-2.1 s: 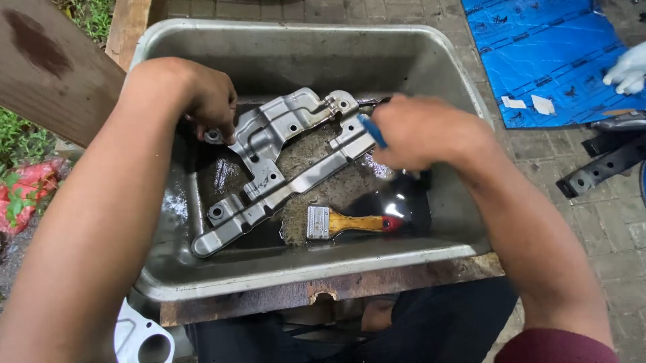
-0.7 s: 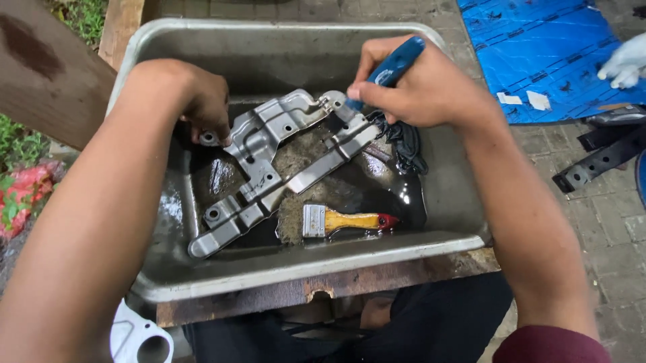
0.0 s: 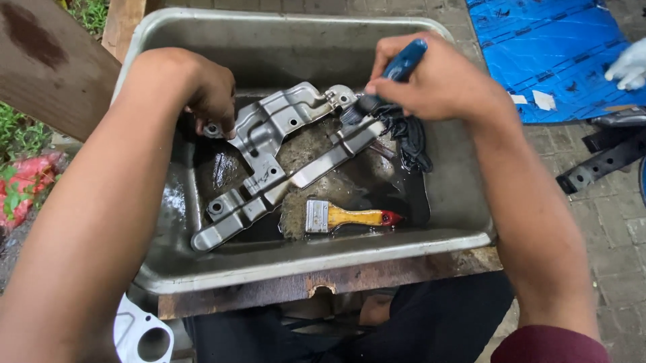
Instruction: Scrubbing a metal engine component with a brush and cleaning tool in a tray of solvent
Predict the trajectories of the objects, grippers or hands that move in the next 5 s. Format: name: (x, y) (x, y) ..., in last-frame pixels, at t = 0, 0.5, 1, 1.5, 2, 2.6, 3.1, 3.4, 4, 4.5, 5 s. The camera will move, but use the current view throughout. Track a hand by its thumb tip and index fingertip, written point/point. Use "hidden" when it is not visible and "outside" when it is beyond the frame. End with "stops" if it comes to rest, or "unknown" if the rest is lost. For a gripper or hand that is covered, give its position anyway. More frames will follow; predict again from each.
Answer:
blue-handled brush: (389, 77) (392, 72) (399, 58) (403, 50) (381, 63) (380, 82) (382, 76) (382, 76) (374, 87) (363, 79) (371, 73)
left hand: (234, 137)/(212, 133) (235, 137)/(213, 134) (232, 139)/(211, 135) (231, 134)/(212, 131) (230, 129)/(222, 128) stops
right hand: (368, 84)/(379, 92) (363, 82)/(376, 86) (375, 59)/(388, 64) (382, 47)/(395, 57) (364, 61)/(378, 64) (362, 83)/(369, 93) (357, 78)/(372, 87) (355, 81)/(371, 91) (351, 96)/(361, 109) (333, 85)/(352, 93) (338, 75)/(353, 81)

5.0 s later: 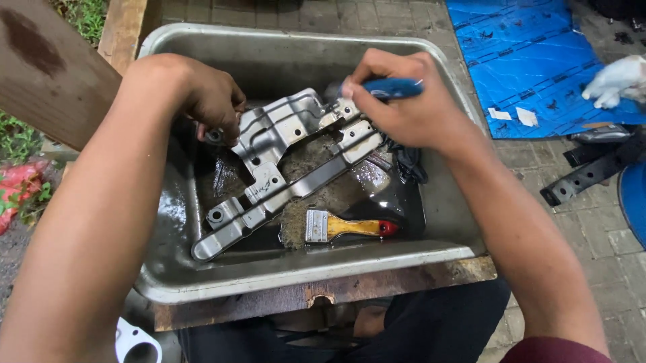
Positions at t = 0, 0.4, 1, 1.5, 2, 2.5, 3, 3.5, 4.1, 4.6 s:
blue-handled brush: (373, 89) (369, 100) (377, 90) (387, 89) (385, 153) (383, 103) (398, 78) (379, 105) (376, 96) (370, 100)
right hand: (342, 90)/(356, 95) (347, 95)/(360, 102) (353, 90)/(369, 96) (366, 84)/(387, 95) (380, 179)/(393, 175) (354, 111)/(371, 112) (374, 84)/(393, 91) (356, 114)/(370, 120) (358, 101)/(373, 104) (359, 112)/(372, 115)

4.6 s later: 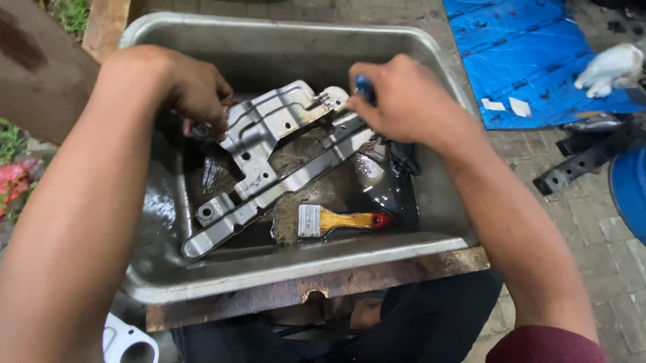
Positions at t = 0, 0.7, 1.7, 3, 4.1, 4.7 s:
blue-handled brush: (361, 91) (377, 73) (378, 75) (388, 67) (388, 65) (385, 71)
right hand: (350, 103)/(364, 106) (372, 73)/(389, 65) (350, 73)/(354, 64) (366, 56)/(369, 43) (360, 54)/(366, 54) (358, 63)/(365, 68)

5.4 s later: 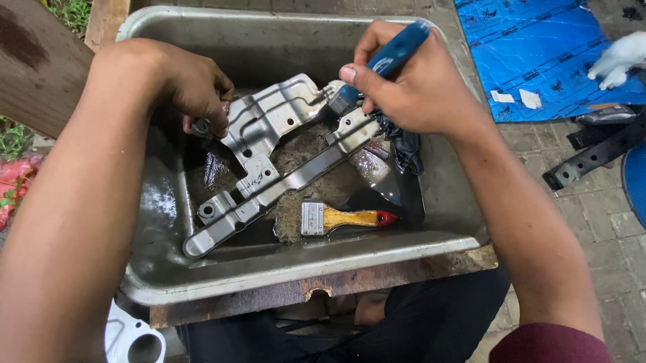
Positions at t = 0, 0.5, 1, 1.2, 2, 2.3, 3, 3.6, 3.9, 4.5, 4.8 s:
blue-handled brush: (376, 71) (368, 62) (363, 74) (379, 58) (357, 73) (360, 77) (366, 80) (367, 88) (370, 92) (387, 54) (390, 53)
right hand: (340, 70)/(359, 73) (341, 59)/(358, 63) (329, 76)/(346, 77) (344, 56)/(361, 60) (331, 74)/(346, 76) (329, 81)/(344, 82) (331, 95)/(341, 94) (335, 105)/(345, 104) (334, 103)/(344, 103) (354, 56)/(369, 56) (364, 49)/(375, 51)

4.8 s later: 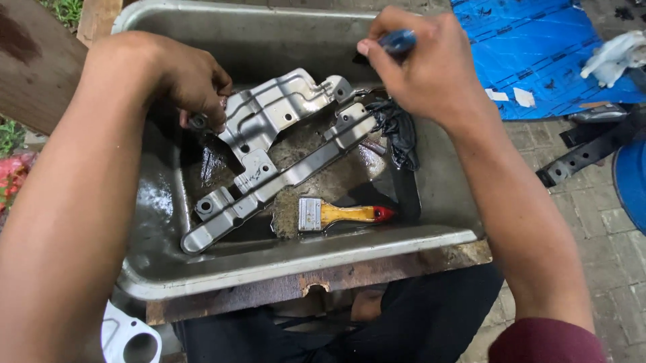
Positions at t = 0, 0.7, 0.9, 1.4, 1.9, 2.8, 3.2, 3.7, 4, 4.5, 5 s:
blue-handled brush: (388, 47) (357, 131) (352, 161) (325, 96) (319, 111) (343, 103) (356, 96) (366, 83) (373, 70) (363, 85) (365, 73)
left hand: (220, 127)/(211, 116) (216, 129)/(206, 117) (219, 126)/(212, 119) (231, 125)/(225, 114) (229, 128)/(222, 115) (224, 132)/(218, 117) stops
right hand: (361, 44)/(373, 46) (350, 152)/(378, 148) (330, 178)/(342, 179) (296, 111)/(288, 97) (294, 129)/(285, 113) (319, 125)/(307, 111) (328, 117)/(318, 108) (336, 94)/(334, 92) (339, 75)/(337, 74) (330, 90)/(332, 98) (330, 70)/(331, 76)

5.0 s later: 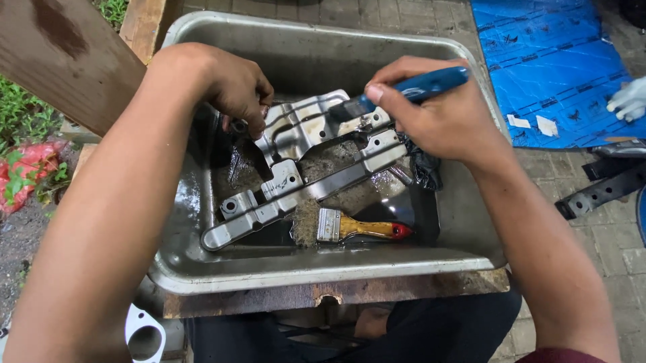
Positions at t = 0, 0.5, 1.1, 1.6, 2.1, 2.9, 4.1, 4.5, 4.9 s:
blue-handled brush: (401, 94) (398, 103) (396, 107) (396, 99) (395, 150) (360, 142) (331, 166) (336, 130) (350, 112)
right hand: (367, 89)/(367, 94) (364, 105)/(365, 111) (360, 121)/(355, 117) (366, 103)/(361, 95) (383, 164)/(385, 174) (334, 151)/(333, 152) (311, 182)/(301, 166) (320, 144)/(312, 129) (325, 118)/(321, 96)

